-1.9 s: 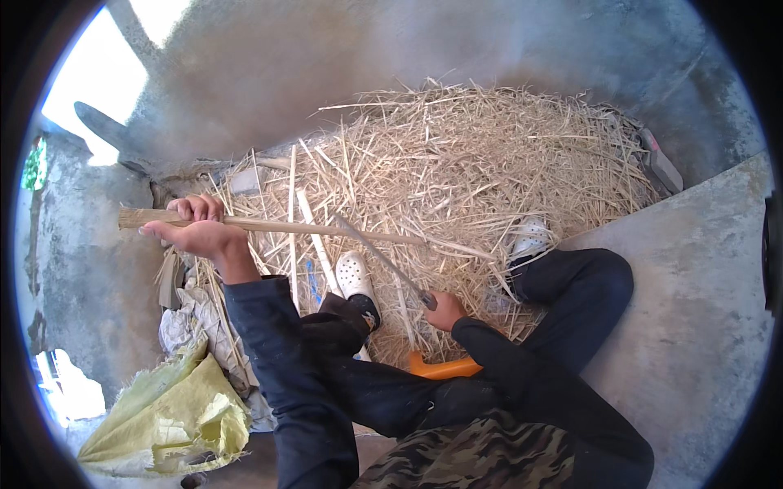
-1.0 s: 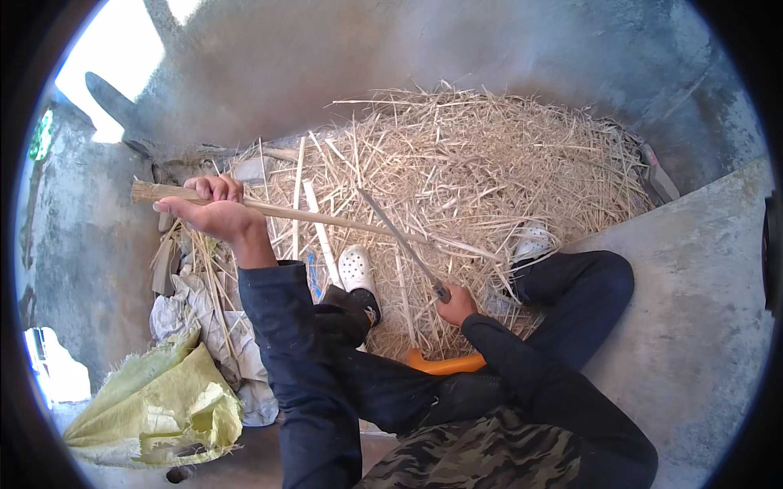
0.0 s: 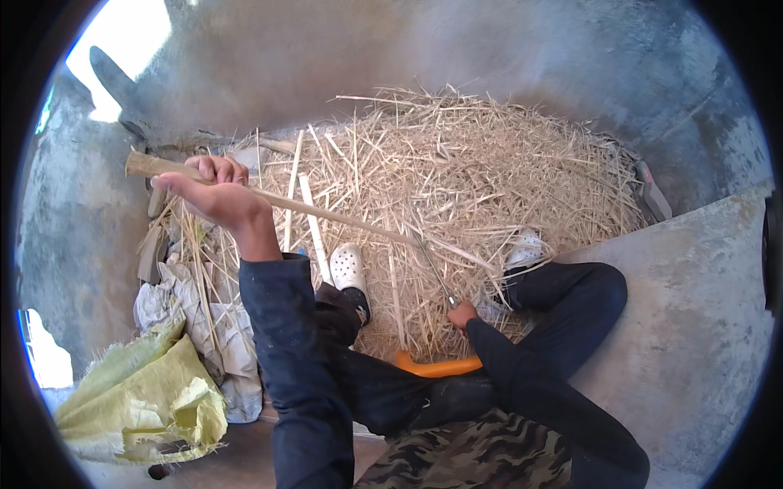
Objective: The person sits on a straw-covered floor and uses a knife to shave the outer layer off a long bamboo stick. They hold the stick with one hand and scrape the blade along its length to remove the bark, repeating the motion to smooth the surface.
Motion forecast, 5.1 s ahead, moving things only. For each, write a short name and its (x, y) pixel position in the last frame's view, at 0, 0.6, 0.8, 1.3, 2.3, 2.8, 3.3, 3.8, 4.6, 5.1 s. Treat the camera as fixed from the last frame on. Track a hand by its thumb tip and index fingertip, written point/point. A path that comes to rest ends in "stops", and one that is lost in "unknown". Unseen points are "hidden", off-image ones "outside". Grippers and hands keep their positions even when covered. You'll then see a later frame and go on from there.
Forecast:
long bamboo stick: (279, 202) (284, 204) (284, 201) (281, 200) (270, 267) (253, 251) (284, 214) (318, 216) (329, 251) (375, 334)
long metal machete: (437, 271) (403, 253) (440, 268) (401, 249) (492, 296) (562, 297) (543, 333) (536, 332) (529, 349) (529, 349)
blue utility knife: hidden hidden hidden hidden hidden hidden hidden (492, 355) (502, 357) (572, 270)
left hand: (153, 185)/(204, 175) (151, 189)/(203, 173) (151, 180)/(201, 171) (153, 183)/(203, 176) (63, 397)/(81, 381) unknown
right hand: (451, 314)/(455, 320) (442, 304)/(445, 302) (452, 312)/(453, 316) (436, 305)/(438, 300) (526, 354)/(528, 340) (564, 364)/(573, 359) (525, 384)/(532, 382) (504, 400)/(517, 402) (488, 361)/(498, 359) (555, 284)/(559, 267)

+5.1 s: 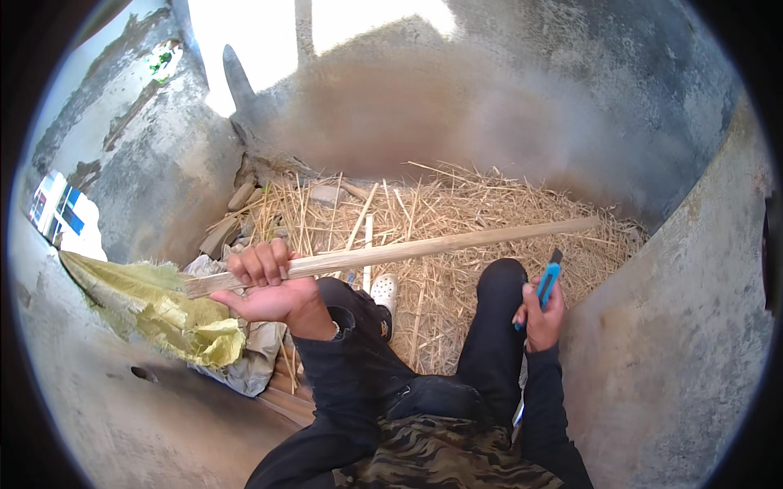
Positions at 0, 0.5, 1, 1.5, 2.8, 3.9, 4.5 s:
long bamboo stick: (391, 252) (269, 157) (467, 107) (462, 223) (476, 212) (466, 215) (474, 208)
blue utility knife: (546, 286) (457, 215) (465, 149) (546, 194) (537, 190) (518, 199) (498, 211)
left hand: (206, 296)/(245, 280) (101, 168)/(137, 114) (445, 195)/(455, 201) (419, 296)/(427, 304) (435, 311)/(442, 315) (468, 223)/(467, 205) (469, 223)/(473, 212)
right hand: (527, 288)/(534, 281) (444, 236)/(450, 221) (432, 156)/(442, 170) (549, 205)/(539, 183) (534, 197)/(532, 180) (516, 189)/(506, 195) (485, 206)/(506, 222)

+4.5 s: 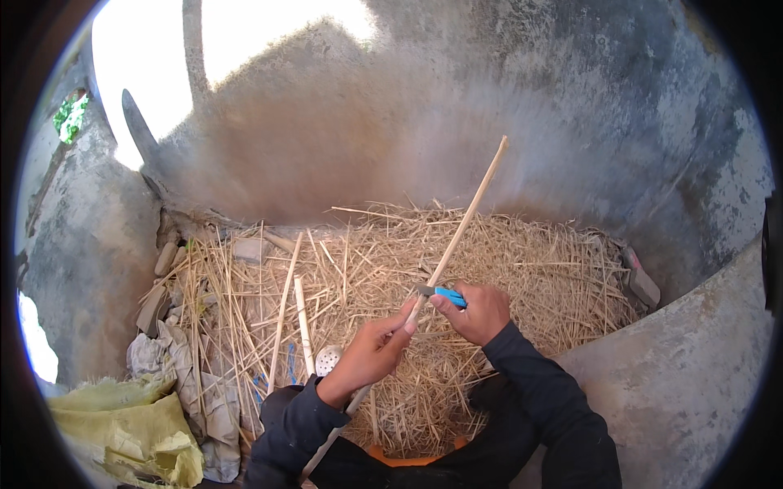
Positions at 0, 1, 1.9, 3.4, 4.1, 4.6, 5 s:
long bamboo stick: (418, 306) (412, 316) (448, 375) (433, 317) (442, 349) (404, 323) (393, 325)
blue utility knife: (450, 297) (455, 292) (569, 245) (485, 255) (530, 237) (428, 327) (419, 332)
left hand: (414, 332)/(417, 307) (395, 367)/(399, 336) (401, 450)/(408, 423) (422, 372)/(424, 361) (414, 417)/(416, 403) (382, 375)/(398, 382) (382, 367)/(393, 380)
right hand: (433, 301)/(462, 308) (434, 301)/(470, 299) (563, 227)/(564, 255) (466, 258)/(492, 269) (515, 226)/(530, 249) (415, 337)/(449, 323) (401, 340)/(440, 328)

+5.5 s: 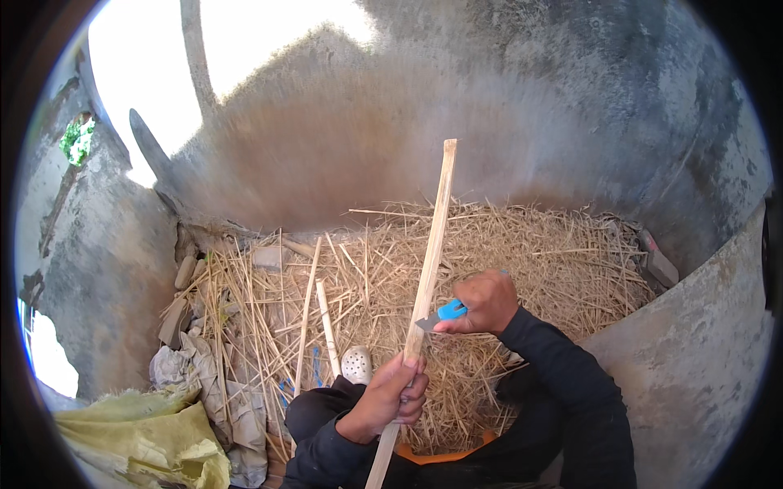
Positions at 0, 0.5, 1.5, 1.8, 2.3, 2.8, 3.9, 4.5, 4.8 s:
long bamboo stick: (421, 309) (432, 317) (472, 342) (482, 358) (448, 337) (445, 338) (464, 340) (450, 341) (452, 342)
blue utility knife: (451, 312) (467, 293) (518, 225) (557, 218) (486, 308) (464, 330) (524, 264) (478, 300) (487, 277)
left hand: (413, 356)/(422, 371) (426, 369)/(431, 382) (455, 408)/(457, 421) (459, 441)/(459, 449) (437, 390)/(446, 400) (435, 397)/(443, 407) (450, 393)/(459, 403) (441, 399)/(447, 409) (447, 400)/(450, 408)
right hand: (434, 332)/(474, 306) (450, 314)/(488, 289) (502, 231)/(528, 229) (550, 204)/(556, 232) (472, 326)/(504, 313) (446, 352)/(486, 323) (507, 265)/(525, 281) (456, 328)/(493, 304) (468, 295)/(502, 278)

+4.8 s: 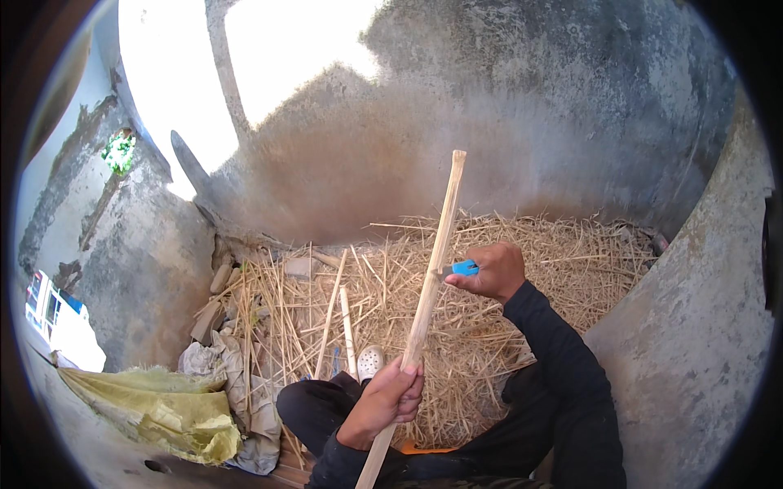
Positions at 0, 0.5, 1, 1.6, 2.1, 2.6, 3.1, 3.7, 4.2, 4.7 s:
long bamboo stick: (423, 315) (468, 330) (422, 314) (422, 316) (435, 325) (420, 313) (434, 326) (419, 317) (422, 328) (419, 326)
blue utility knife: (465, 269) (533, 207) (444, 315) (456, 275) (480, 252) (445, 300) (485, 227) (438, 321) (453, 280) (441, 301)
left hand: (416, 365)/(421, 375) (438, 391)/(441, 401) (411, 361)/(420, 371) (414, 362)/(421, 370) (422, 375)/(431, 384) (411, 368)/(420, 376) (433, 393)/(436, 397) (408, 370)/(425, 359) (412, 380)/(422, 365) (418, 391)/(423, 373)
right hand: (446, 282)/(482, 271) (503, 207)/(524, 227) (430, 326)/(467, 311) (435, 291)/(474, 278) (462, 260)/(491, 269) (428, 304)/(466, 295) (480, 222)/(507, 239) (429, 321)/(464, 309) (428, 299)/(463, 296) (430, 300)/(457, 294)

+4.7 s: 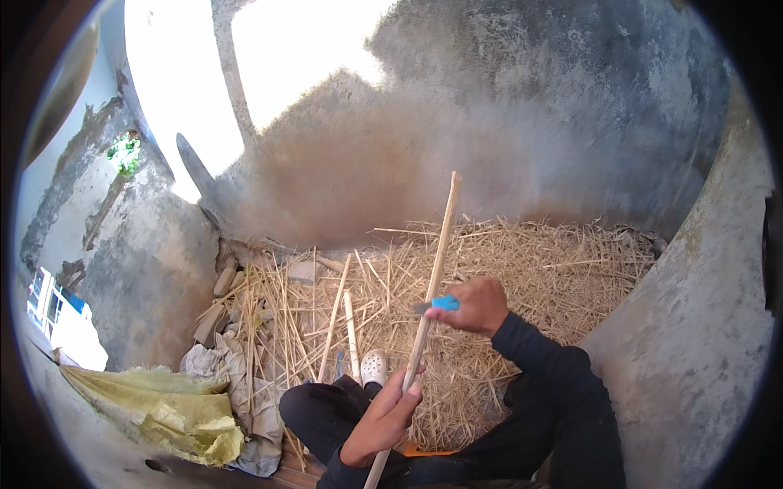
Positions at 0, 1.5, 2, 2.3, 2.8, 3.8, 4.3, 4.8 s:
blue utility knife: (444, 304) (474, 253) (522, 223) (466, 279) (471, 256) (459, 311) (465, 280) (476, 266)
left hand: (422, 391)/(426, 374) (423, 388)/(434, 387) (423, 391)/(435, 393) (417, 378)/(431, 378) (422, 390)/(428, 385) (414, 361)/(432, 362) (411, 362)/(427, 371) (417, 370)/(432, 381)
right hand: (434, 303)/(459, 298) (456, 263)/(486, 260) (506, 216)/(526, 236) (455, 277)/(486, 280) (453, 262)/(484, 261) (447, 317)/(479, 313) (444, 294)/(476, 290) (459, 276)/(492, 270)

